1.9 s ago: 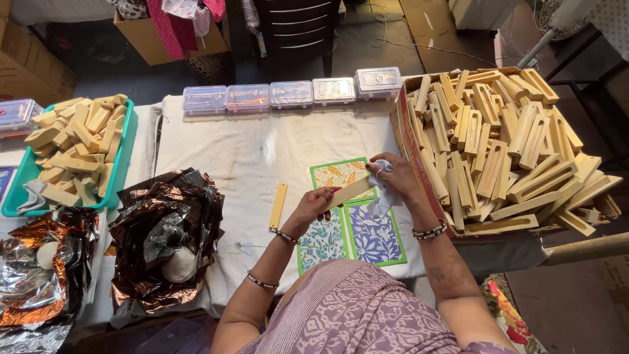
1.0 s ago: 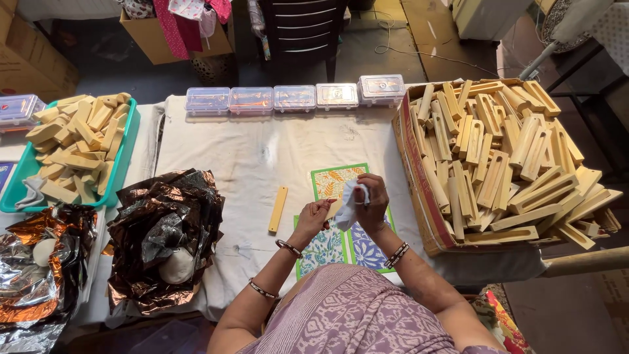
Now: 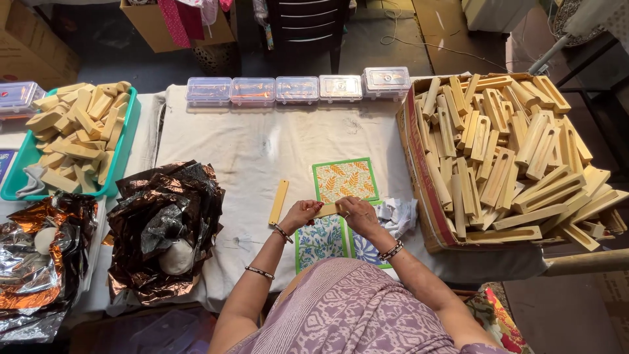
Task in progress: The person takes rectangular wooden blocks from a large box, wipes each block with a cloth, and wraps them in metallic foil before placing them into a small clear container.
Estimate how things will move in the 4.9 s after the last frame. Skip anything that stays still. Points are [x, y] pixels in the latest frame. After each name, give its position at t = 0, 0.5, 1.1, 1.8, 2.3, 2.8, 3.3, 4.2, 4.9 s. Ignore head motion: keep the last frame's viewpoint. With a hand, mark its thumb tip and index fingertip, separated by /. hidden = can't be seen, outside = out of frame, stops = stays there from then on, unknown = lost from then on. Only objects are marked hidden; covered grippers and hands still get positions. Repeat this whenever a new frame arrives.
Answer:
wooden block: [328, 209] [346, 193] [334, 174] [331, 207] [326, 225] [327, 227] [326, 226] [327, 226] [349, 218]
wooden block: [279, 202] [283, 192] [325, 173] [330, 202] [325, 223] [325, 225] [324, 226] [325, 224] [350, 212]
copper and silver foil sheet: [162, 228] [162, 228] [162, 228] [162, 228] [162, 228] [162, 228] [155, 236] [250, 172] [308, 189]
left hand: [321, 205]/[324, 209] [290, 201]/[275, 190] [333, 188]/[331, 175] [325, 211]/[319, 196] [314, 232]/[314, 218] [195, 195]/[190, 194] [164, 215]/[158, 218] [229, 149]/[228, 145] [280, 163]/[277, 169]
right hand: [339, 213]/[337, 203] [355, 206]/[356, 198] [339, 192]/[337, 185] [343, 217]/[345, 203] [346, 231]/[338, 216] [338, 232]/[339, 218] [338, 232]/[340, 218] [338, 231]/[340, 218] [358, 226]/[362, 212]

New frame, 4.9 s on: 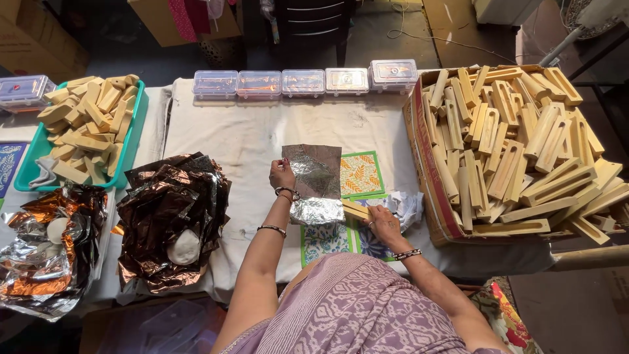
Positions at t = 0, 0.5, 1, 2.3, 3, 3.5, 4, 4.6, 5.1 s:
wooden block: [355, 212] [376, 198] [319, 212] hidden hidden hidden hidden hidden hidden
wooden block: [356, 206] [382, 195] [320, 206] hidden hidden hidden hidden hidden hidden
copper and silver foil sheet: [313, 183] [328, 185] [327, 188] [324, 192] [325, 191] [325, 192] [325, 190] [325, 193] [323, 195]
left hand: [286, 157]/[283, 164] [335, 214]/[330, 201] [318, 229]/[316, 228] [309, 208]/[307, 207] [323, 214]/[325, 203] [318, 215]/[320, 203] [318, 213]/[321, 203] [318, 205]/[318, 202] [317, 217]/[316, 204]
right hand: [364, 221]/[368, 207] [382, 210]/[389, 201] [333, 218]/[333, 205] [337, 213]/[332, 207] [338, 210]/[334, 206] [343, 202]/[343, 206] [339, 214]/[332, 206] [343, 208]/[332, 203] [335, 211]/[336, 199]

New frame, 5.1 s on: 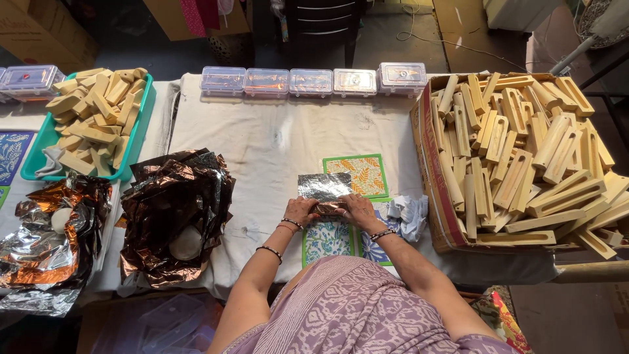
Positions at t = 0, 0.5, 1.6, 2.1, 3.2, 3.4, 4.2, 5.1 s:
copper and silver foil sheet: [325, 194] [325, 197] [329, 203] [327, 203] [328, 209] [328, 209] [336, 172] [330, 175]
left hand: [318, 215]/[318, 202] [316, 212]/[318, 201] [315, 211]/[315, 204] [315, 213]/[321, 203] [317, 212]/[319, 198] [316, 208]/[317, 201] [321, 175]/[327, 162] [339, 174]/[330, 167]
right hand: [337, 210]/[339, 199] [339, 212]/[337, 204] [342, 205]/[344, 203] [340, 213]/[337, 202] [339, 213]/[335, 201] [339, 210]/[340, 201] [353, 183]/[341, 189] [342, 197]/[344, 170]

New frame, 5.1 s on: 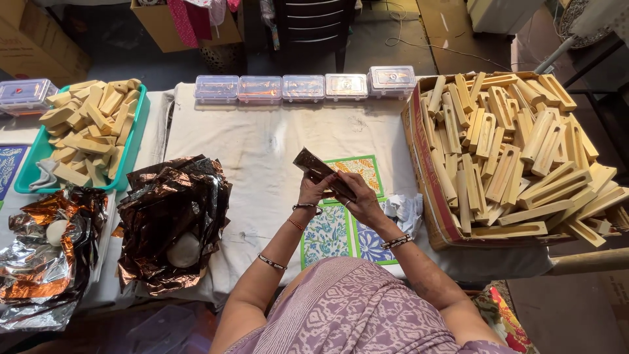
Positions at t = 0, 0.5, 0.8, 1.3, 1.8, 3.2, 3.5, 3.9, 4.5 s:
copper and silver foil sheet: [325, 175] [335, 179] [337, 171] [333, 169] [359, 154] [415, 140] [403, 140] stops
left hand: [333, 176]/[325, 170] [310, 164]/[309, 160] [322, 177]/[322, 154] [326, 170]/[328, 164] [334, 187]/[329, 181] [347, 232]/[347, 225] [345, 233]/[345, 226] [334, 231]/[335, 225] [331, 229]/[332, 223]
right hand: [338, 198]/[339, 171] [357, 191]/[349, 178] [360, 184]/[351, 174] [361, 188]/[353, 175] [374, 175]/[368, 170] [424, 153]/[419, 158] [424, 163]/[418, 168] [427, 162]/[426, 158] [481, 161]/[489, 157]

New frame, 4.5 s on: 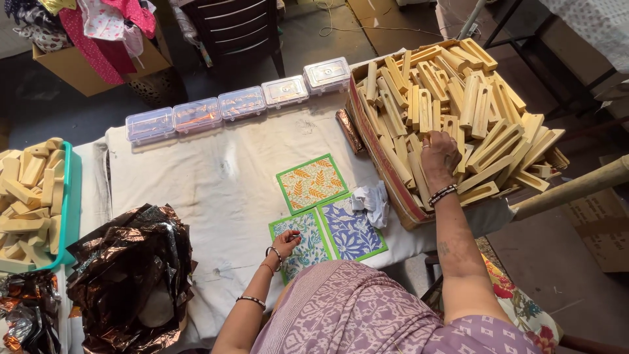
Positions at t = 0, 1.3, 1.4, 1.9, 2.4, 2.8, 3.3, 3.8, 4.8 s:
pale blue wiping cloth: [371, 203] [371, 203] [371, 203] [371, 203] [371, 203] [369, 200] [363, 203] [302, 184] [312, 190]
wooden block: hidden hidden hidden [387, 121] [309, 202] [319, 208] [312, 206] [304, 200] [273, 172]
wooden block: hidden hidden hidden [370, 123] [267, 216] [263, 226] stops
left hand: [303, 237]/[303, 230] [302, 237]/[303, 230] [300, 237]/[304, 230] [301, 236]/[305, 230] [297, 237]/[297, 231] [302, 223]/[303, 205] [310, 224]/[307, 213] [306, 191]/[312, 194] [288, 188]/[292, 180]
right hand: [423, 140]/[429, 134] [414, 126]/[423, 121] [415, 133]/[426, 122] [407, 130]/[409, 127] [331, 201]/[327, 199] [362, 215]/[359, 196] [367, 201]/[358, 189] [300, 186]/[298, 184] [307, 180]/[307, 176]

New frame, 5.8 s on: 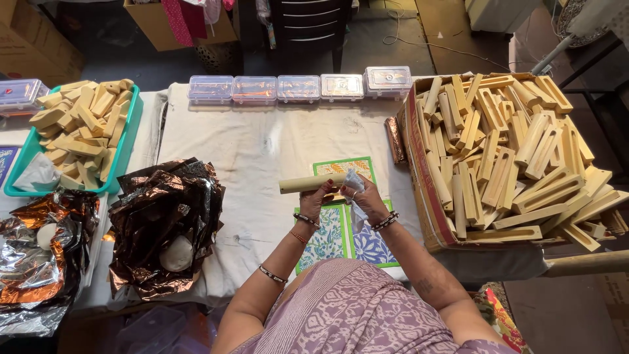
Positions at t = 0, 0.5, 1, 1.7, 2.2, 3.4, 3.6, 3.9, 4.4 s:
pale blue wiping cloth: [355, 189] [352, 191] [372, 184] [367, 139] [356, 155] [344, 182] [344, 184] [357, 142] [356, 145]
wooden block: [313, 183] [311, 187] [339, 200] [344, 185] [343, 192] [295, 216] stops
wooden block: [333, 197] [333, 197] [333, 197] [333, 197] [333, 197] [329, 199] [342, 170] [339, 185] [341, 187]
left hand: [328, 181]/[328, 178] [328, 192]/[332, 189] [332, 200]/[343, 198] [326, 185]/[343, 192] [331, 189]/[340, 203] [322, 187]/[330, 190] [315, 179]/[337, 183] [319, 179]/[338, 182] [333, 183]/[342, 189]
right hand: [344, 186]/[344, 178] [340, 186]/[340, 181] [358, 182]/[360, 177] [367, 138]/[370, 141] [353, 153]/[352, 150] [340, 180]/[342, 172] [326, 189]/[322, 178] [356, 139]/[357, 136] [363, 143]/[362, 139]

